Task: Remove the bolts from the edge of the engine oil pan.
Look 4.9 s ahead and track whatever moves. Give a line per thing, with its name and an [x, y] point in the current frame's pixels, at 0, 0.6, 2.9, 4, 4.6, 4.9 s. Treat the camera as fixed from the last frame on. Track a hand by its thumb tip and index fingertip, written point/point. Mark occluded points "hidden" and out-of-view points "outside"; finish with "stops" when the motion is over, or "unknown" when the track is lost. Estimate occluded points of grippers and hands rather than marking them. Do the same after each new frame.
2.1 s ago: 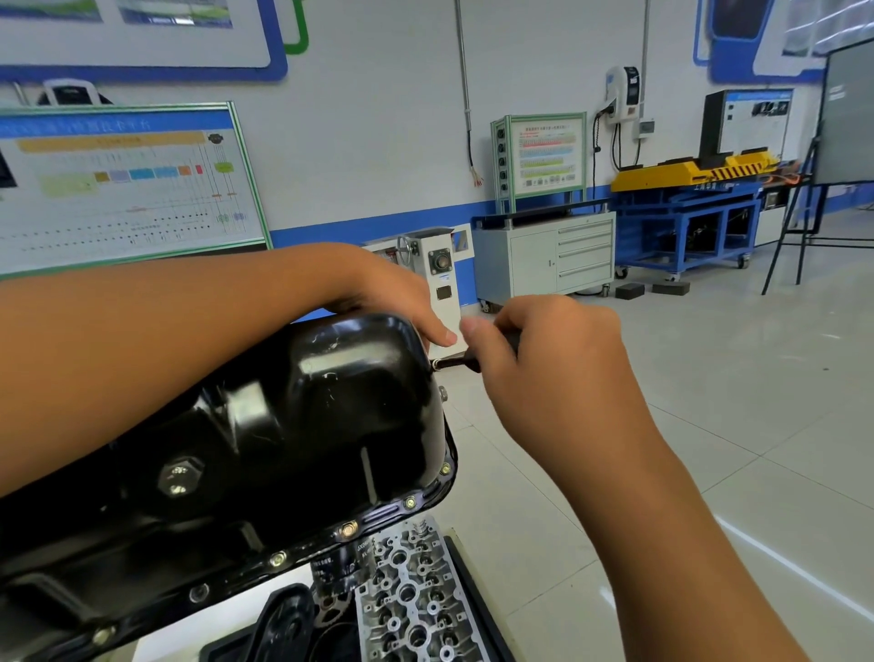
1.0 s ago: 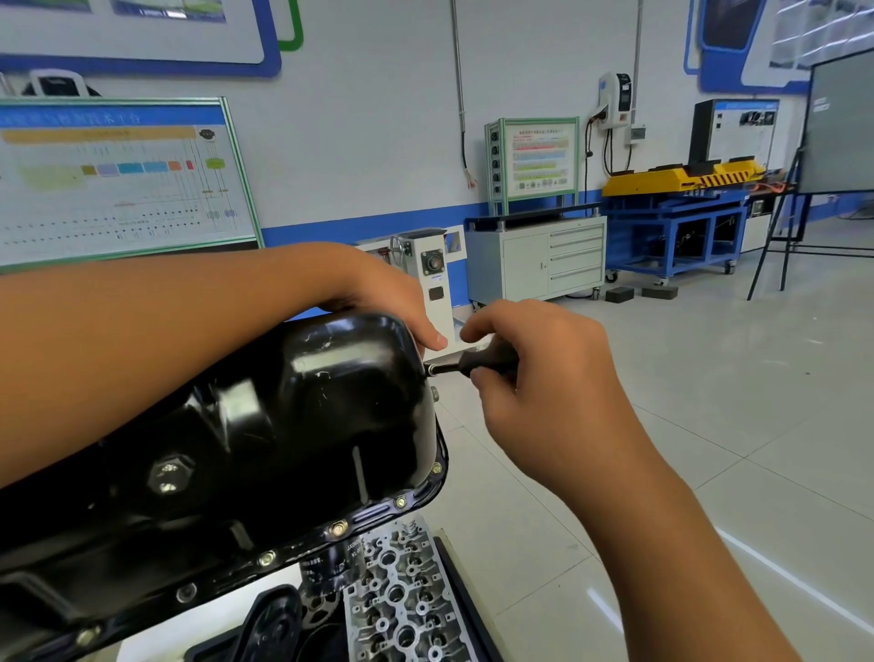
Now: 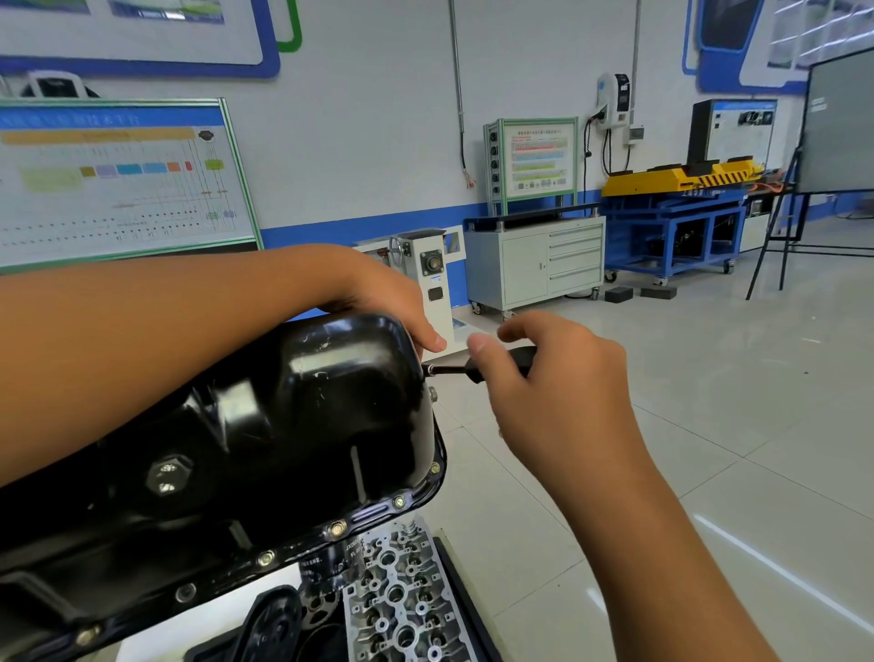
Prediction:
black-handled socket driver: [472, 370] [476, 364] [490, 450] [505, 381] [507, 389] [510, 386]
left hand: [444, 344]/[417, 365] [442, 347]/[417, 363] [426, 381]/[399, 364] [342, 302]/[327, 312] [261, 351]/[255, 308] [332, 329]/[301, 308]
right hand: [468, 338]/[484, 341] [490, 373]/[480, 363] [501, 462]/[500, 458] [523, 392]/[534, 393] [525, 399]/[537, 398] [527, 397]/[537, 397]

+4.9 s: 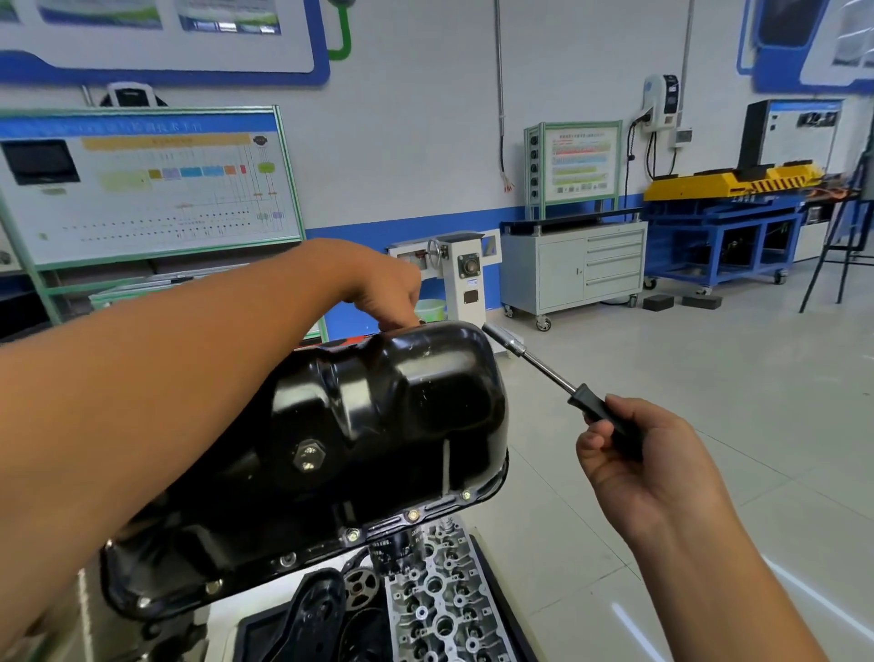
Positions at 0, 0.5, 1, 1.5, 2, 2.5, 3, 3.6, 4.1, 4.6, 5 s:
black-handled socket driver: [579, 396] [600, 403] [701, 407] [668, 391] [652, 428] [629, 434] [630, 451] [625, 461] [632, 460] [640, 473] [639, 461]
red-handled ratchet wrench: [341, 341] [324, 333] [666, 426] [620, 481] [579, 496] [569, 507] [562, 518] [550, 523] [553, 516] [565, 528] [634, 549]
left hand: [407, 335]/[384, 316] [385, 325]/[373, 316] [695, 292]/[664, 368] [581, 388]/[622, 461] [579, 401]/[603, 451] [579, 413]/[595, 465] [576, 426]/[592, 489] [578, 433]/[574, 512] [575, 429]/[596, 487] [602, 443]/[601, 498] [628, 445]/[638, 502]
right hand: [596, 407]/[605, 407] [619, 414]/[630, 414] [647, 388]/[649, 386] [651, 400]/[644, 396] [626, 447]/[623, 419] [600, 450]/[587, 423] [607, 470]/[595, 423] [606, 481]/[598, 452] [615, 482]/[609, 448] [632, 493]/[614, 464] [627, 432]/[647, 478]

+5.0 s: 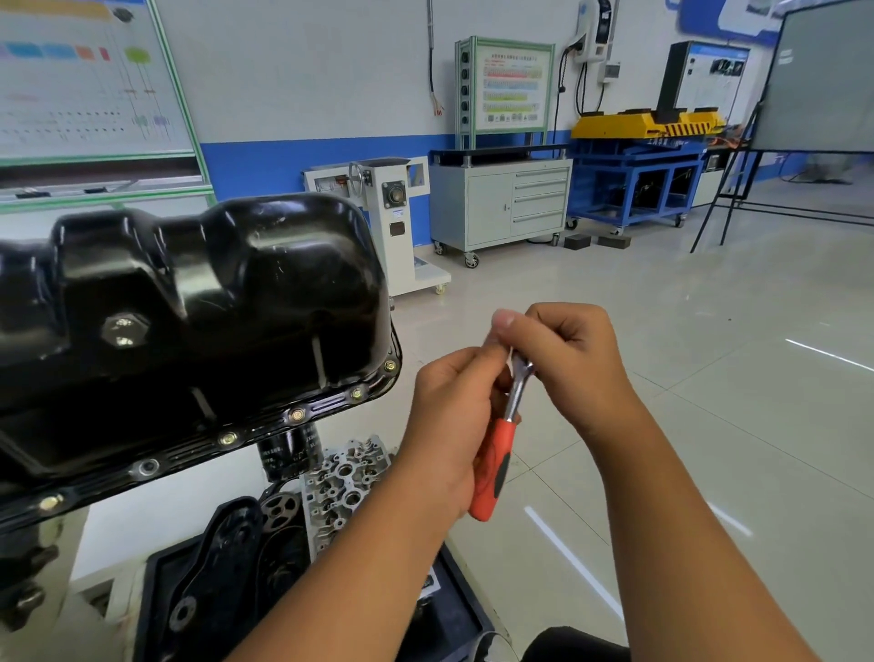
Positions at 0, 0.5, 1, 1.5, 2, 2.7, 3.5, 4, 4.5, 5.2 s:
black-handled socket driver: [518, 348] [519, 335] [476, 313] [440, 302] [443, 278] [449, 319] [436, 286] [414, 255] [420, 291] [405, 303]
red-handled ratchet wrench: [504, 426] [650, 390] [558, 402] [482, 298] [554, 404] [528, 254] [474, 281] [481, 251] [502, 361] [437, 311]
left hand: [507, 333]/[512, 385] [464, 325]/[483, 347] [430, 307]/[453, 312] [410, 300]/[441, 329] [411, 284]/[435, 320] [424, 304]/[463, 341] [439, 296]/[438, 265] [418, 268]/[406, 233] [419, 289]/[434, 258] [441, 335]/[443, 355]
right hand: [503, 315]/[524, 364] [622, 282]/[583, 311] [541, 242]/[527, 292] [430, 312]/[457, 277] [412, 276]/[441, 256] [502, 293]/[473, 311] [474, 310]/[473, 299] [462, 275]/[510, 276] [467, 314]/[500, 316] [431, 296]/[404, 295]

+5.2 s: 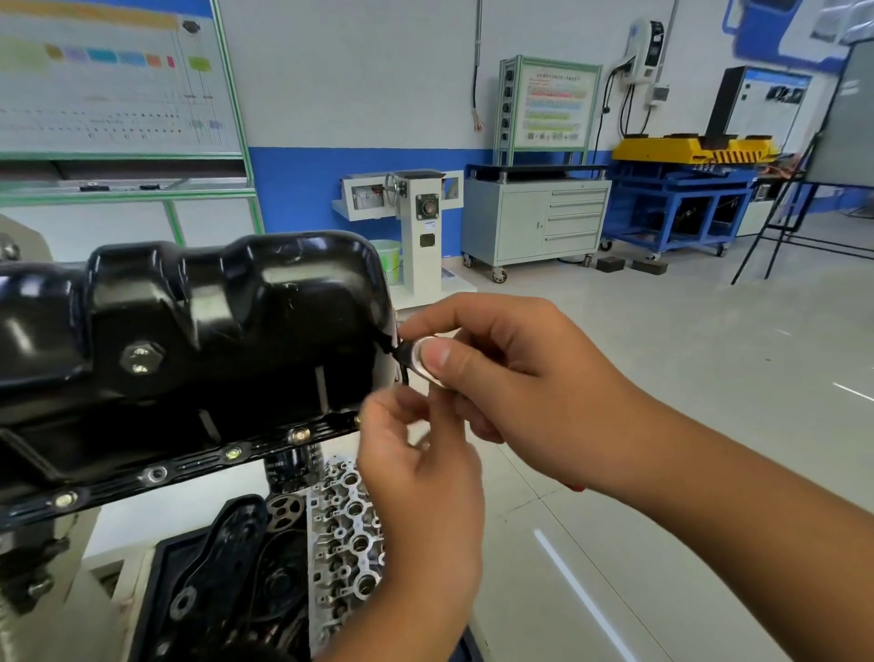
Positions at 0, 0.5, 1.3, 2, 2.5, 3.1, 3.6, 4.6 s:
black-handled socket driver: [403, 352] [431, 343] [454, 360] [446, 341] [452, 326] [438, 346] [426, 342] [439, 338]
red-handled ratchet wrench: [434, 363] [452, 346] [467, 343] [478, 340] [459, 330] [455, 334] [451, 337] hidden
left hand: [442, 379]/[441, 400] [408, 322]/[459, 341] [447, 347]/[483, 370] [428, 328]/[447, 344] [423, 338]/[429, 344] [421, 342]/[431, 333] [438, 349]/[422, 329] [437, 331]/[444, 358]
right hand: [430, 348]/[403, 344] [454, 327]/[428, 331] [461, 351]/[518, 375] [444, 351]/[455, 329] [410, 329]/[452, 334] [438, 332]/[466, 329] [438, 328]/[426, 309] [435, 288]/[472, 303]

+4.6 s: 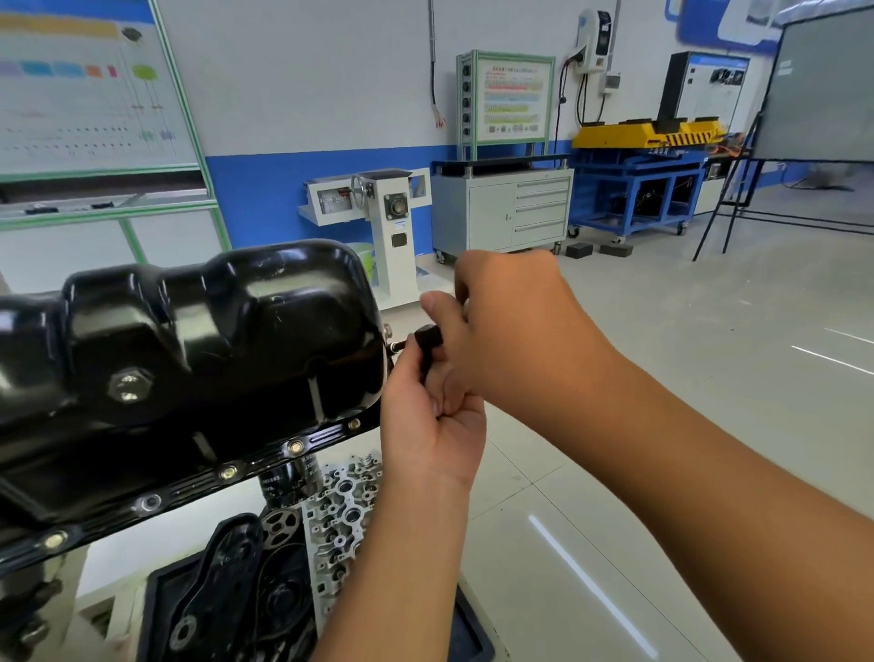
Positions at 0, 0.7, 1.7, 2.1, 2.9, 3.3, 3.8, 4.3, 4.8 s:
black-handled socket driver: [427, 338] [440, 307] [451, 339] [448, 310] [465, 328] [454, 323] [450, 335] [459, 333] [426, 335]
left hand: [424, 331]/[435, 357] [417, 319]/[432, 353] [436, 326]/[470, 337] [421, 328]/[428, 367] [432, 331]/[461, 331] [426, 336]/[440, 369] [409, 377]/[404, 359] [402, 361]/[424, 365] [417, 368]/[406, 350]
right hand: [420, 290]/[457, 301] [399, 303]/[466, 338] [470, 349]/[454, 330] [414, 310]/[458, 328] [419, 314]/[466, 332] [422, 328]/[465, 335] [465, 337]/[460, 314] [425, 333]/[443, 321] [421, 308]/[422, 291]

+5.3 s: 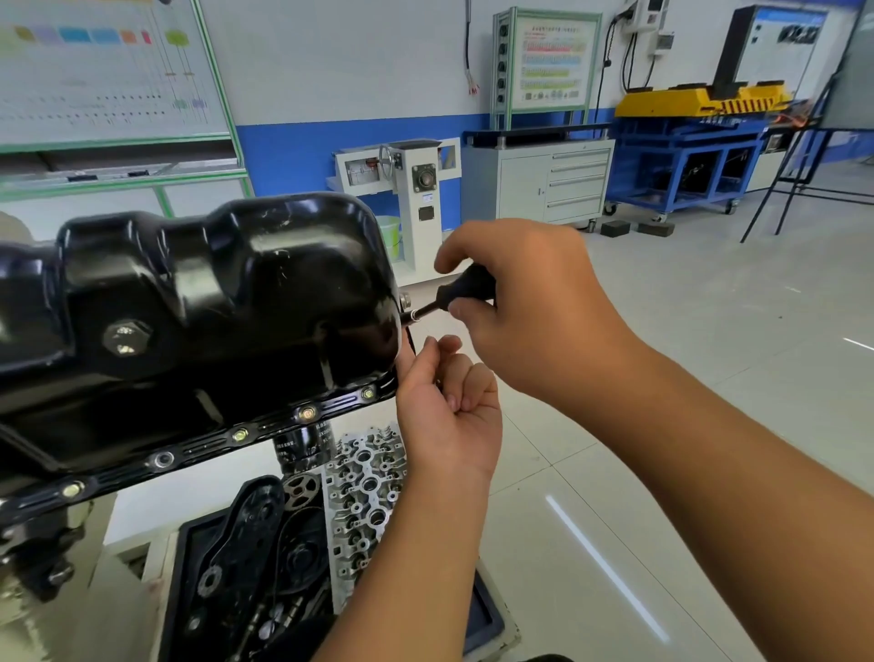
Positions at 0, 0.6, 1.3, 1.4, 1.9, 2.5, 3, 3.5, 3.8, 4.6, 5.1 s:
black-handled socket driver: [453, 292] [439, 305] [440, 303] [448, 293] [456, 296] [469, 310] [440, 313] [444, 300] [440, 306] [523, 355] [611, 391]
left hand: [438, 346]/[420, 313] [432, 339]/[421, 349] [443, 342]/[421, 319] [443, 342]/[416, 313] [441, 348]/[424, 329] [437, 339]/[422, 329] [438, 334]/[437, 332] [432, 339]/[431, 342] [440, 337]/[435, 341] [422, 346]/[431, 358] [451, 358]/[463, 357]
right hand: [457, 301]/[439, 273] [461, 318]/[445, 301] [435, 265]/[443, 266] [460, 289]/[434, 268] [458, 293]/[445, 277] [481, 310]/[475, 307] [446, 297]/[439, 265] [449, 303]/[433, 292] [443, 278]/[442, 275] [539, 351]/[542, 356] [641, 384]/[660, 393]

